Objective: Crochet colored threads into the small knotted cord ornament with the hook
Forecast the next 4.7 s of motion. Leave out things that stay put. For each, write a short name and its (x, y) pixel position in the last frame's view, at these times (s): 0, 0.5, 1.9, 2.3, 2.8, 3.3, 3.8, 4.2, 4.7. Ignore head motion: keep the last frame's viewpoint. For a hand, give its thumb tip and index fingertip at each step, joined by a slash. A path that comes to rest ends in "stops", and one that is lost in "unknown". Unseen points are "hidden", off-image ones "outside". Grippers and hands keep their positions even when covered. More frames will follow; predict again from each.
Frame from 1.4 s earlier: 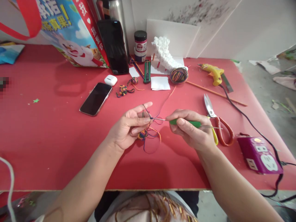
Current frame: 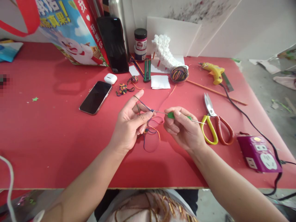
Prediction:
left hand: (156, 112)/(144, 89) (156, 113)/(145, 89) (161, 116)/(151, 91) (160, 115)/(151, 90) (157, 113)/(151, 92) (156, 112)/(151, 93) (163, 115)/(151, 91) (161, 112)/(147, 89) (155, 113)/(140, 87)

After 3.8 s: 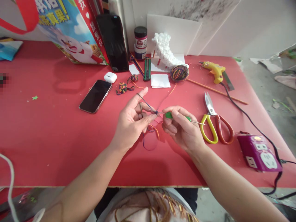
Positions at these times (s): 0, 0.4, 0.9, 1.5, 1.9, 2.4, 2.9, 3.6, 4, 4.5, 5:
green-handled crochet hook: (178, 117) (175, 116) (177, 116) (180, 117) (181, 117) (184, 119) (184, 119) (184, 120) (188, 121) (187, 118) (186, 118)
small multicolored knotted cord ornament: (147, 128) (146, 127) (143, 127) (143, 130) (143, 131) (143, 133) (142, 133) (141, 134) (138, 130) (142, 127) (143, 127)
left hand: (162, 113)/(151, 89) (160, 111)/(147, 88) (154, 111)/(140, 85) (155, 116)/(147, 96) (154, 116)/(149, 97) (150, 121)/(156, 104) (150, 121)/(155, 105) (150, 123)/(155, 106) (145, 117)/(151, 102) (157, 115)/(141, 82) (156, 116)/(139, 81)
right hand: (171, 110)/(165, 112) (169, 109)/(163, 111) (170, 110)/(164, 110) (173, 111)/(167, 111) (174, 112)/(169, 113) (177, 114)/(171, 115) (175, 114)/(170, 114) (173, 116)/(169, 117) (176, 116)/(172, 117) (178, 110)/(172, 112) (178, 112)/(172, 114)

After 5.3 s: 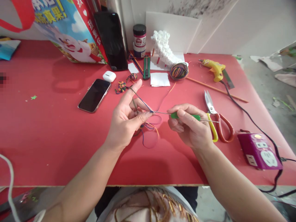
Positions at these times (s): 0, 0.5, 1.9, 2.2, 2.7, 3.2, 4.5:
green-handled crochet hook: (185, 117) (186, 117) (181, 123) (181, 124) (180, 123) stops
small multicolored knotted cord ornament: (142, 125) (143, 125) (139, 115) (140, 115) (142, 116) (147, 121) (150, 124)
left hand: (154, 113)/(139, 80) (155, 111)/(145, 79) (154, 110)/(139, 78) (154, 109)/(141, 81) (158, 111)/(141, 79) (157, 112)/(142, 81) (164, 113)/(135, 79)
right hand: (177, 110)/(171, 112) (177, 110)/(172, 112) (170, 119)/(164, 114) (169, 120)/(160, 117) (168, 120)/(161, 115) (169, 119)/(162, 112) (168, 118)/(162, 112)

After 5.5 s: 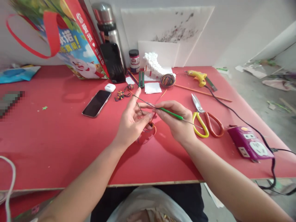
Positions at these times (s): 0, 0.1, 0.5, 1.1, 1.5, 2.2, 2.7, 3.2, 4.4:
small multicolored knotted cord ornament: (150, 124) (155, 118) (150, 127) (153, 119) (157, 122) (151, 125) (149, 121) (149, 123) (146, 129)
left hand: (155, 112)/(143, 86) (151, 105)/(145, 89) (145, 100)/(142, 86) (142, 102)/(137, 84) (135, 108)/(132, 103) (158, 111)/(149, 112) (149, 113)/(154, 111) (158, 111)/(156, 114) (156, 115)/(157, 110)
right hand: (155, 111)/(157, 108) (155, 111)/(157, 107) (154, 112)/(155, 110) (156, 112)/(155, 109) (164, 107)/(160, 104) (162, 110)/(156, 107) (164, 108)/(154, 108) (167, 106)/(155, 111) (171, 102)/(160, 108)

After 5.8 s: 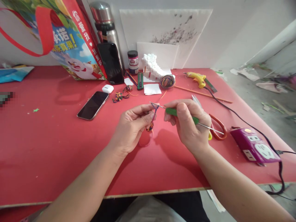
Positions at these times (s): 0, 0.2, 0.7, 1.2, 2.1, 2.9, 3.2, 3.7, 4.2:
green-handled crochet hook: (182, 116) (179, 120) (179, 121) (175, 123) (179, 117) (172, 124) (173, 123) (171, 125) (175, 123)
left hand: (162, 113)/(156, 108) (161, 111)/(158, 104) (158, 113)/(155, 101) (160, 114)/(152, 99) (159, 111)/(155, 102) (161, 112)/(155, 104) (162, 112)/(155, 102) stops
right hand: (178, 103)/(165, 108) (175, 109)/(162, 113) (174, 111)/(161, 113) (167, 116)/(158, 114) (171, 105)/(163, 111) (163, 117)/(156, 113) (165, 117)/(158, 113) (160, 121)/(155, 115) (165, 117)/(159, 113)

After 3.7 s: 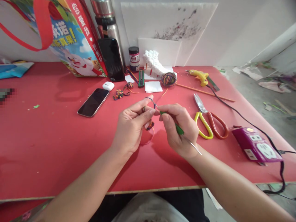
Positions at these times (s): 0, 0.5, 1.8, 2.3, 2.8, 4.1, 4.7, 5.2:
green-handled crochet hook: (172, 123) (176, 121) (153, 97) (169, 105) (175, 105) (171, 107) (169, 108) (191, 98)
small multicolored knotted cord ornament: (149, 125) (147, 125) (139, 117) (146, 123) (147, 125) (144, 125) (144, 123) (146, 122)
left hand: (162, 109)/(157, 98) (162, 110)/(157, 98) (139, 98)/(137, 101) (157, 107)/(152, 100) (157, 109)/(155, 101) (152, 105)/(151, 105) (149, 104)/(145, 104) (152, 104)/(149, 103)
right hand: (161, 119)/(156, 113) (167, 115)/(160, 110) (184, 91)/(183, 93) (164, 108)/(162, 103) (169, 107)/(167, 102) (163, 109)/(162, 110) (162, 110)/(161, 112) (181, 86)/(166, 98)

